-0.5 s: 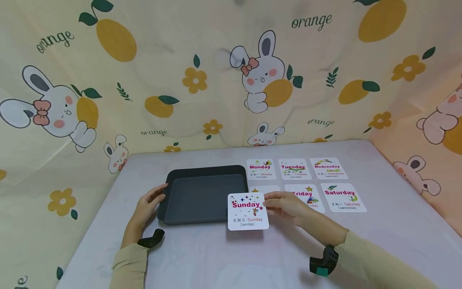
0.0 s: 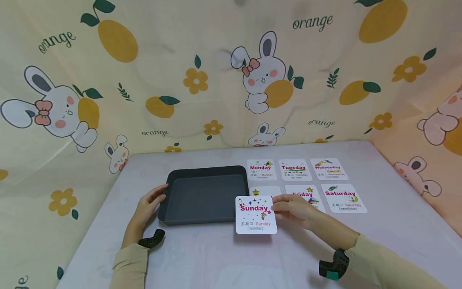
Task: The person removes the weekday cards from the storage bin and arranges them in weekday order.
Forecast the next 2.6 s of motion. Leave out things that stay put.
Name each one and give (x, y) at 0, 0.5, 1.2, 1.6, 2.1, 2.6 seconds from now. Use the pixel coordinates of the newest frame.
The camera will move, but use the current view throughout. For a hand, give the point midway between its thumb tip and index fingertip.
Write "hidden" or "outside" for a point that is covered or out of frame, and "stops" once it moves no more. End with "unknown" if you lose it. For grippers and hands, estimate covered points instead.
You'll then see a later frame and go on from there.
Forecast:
white Sunday flashcard: (256, 215) (265, 222) (272, 233) (274, 237) stops
right hand: (274, 205) (283, 213) (290, 222) (292, 227) stops

